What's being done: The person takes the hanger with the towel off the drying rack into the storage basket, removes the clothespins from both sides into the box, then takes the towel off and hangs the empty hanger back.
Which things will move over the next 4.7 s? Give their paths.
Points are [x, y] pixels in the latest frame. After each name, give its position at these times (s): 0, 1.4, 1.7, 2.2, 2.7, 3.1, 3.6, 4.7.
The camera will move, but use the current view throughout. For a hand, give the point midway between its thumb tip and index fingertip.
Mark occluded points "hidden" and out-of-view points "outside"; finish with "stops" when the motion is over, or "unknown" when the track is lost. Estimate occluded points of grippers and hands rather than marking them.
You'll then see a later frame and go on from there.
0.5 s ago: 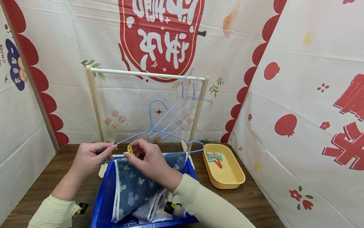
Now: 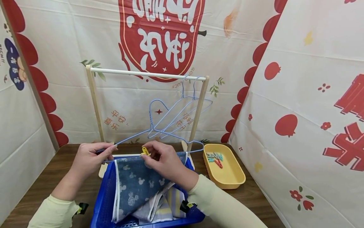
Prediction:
yellow clothespin: [145, 151] [211, 147] [209, 153] [210, 160] [212, 165] stops
right hand: [149, 153] [217, 147] [217, 155] [220, 164] [221, 168] [220, 166] [214, 138] [155, 157]

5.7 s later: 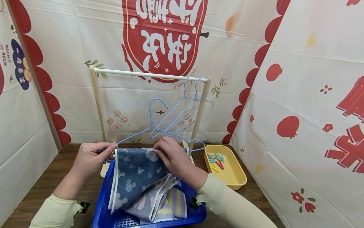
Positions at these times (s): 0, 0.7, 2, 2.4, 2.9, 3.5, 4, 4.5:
blue Mickey-pattern towel: [140, 173] [141, 167] [172, 168] [173, 171] [165, 179] [162, 197] stops
right hand: [160, 151] [163, 142] [198, 127] [191, 133] [170, 155] [164, 181] [164, 188] [165, 181]

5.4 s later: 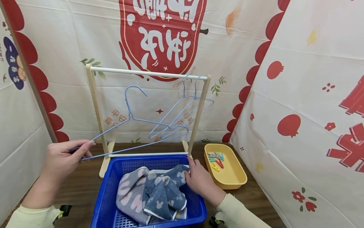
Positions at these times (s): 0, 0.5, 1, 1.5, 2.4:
light blue wire hanger: [131, 119] [112, 108] [110, 94] [125, 87] [134, 98]
left hand: [98, 145] [77, 138] [79, 128] [101, 117] [112, 123]

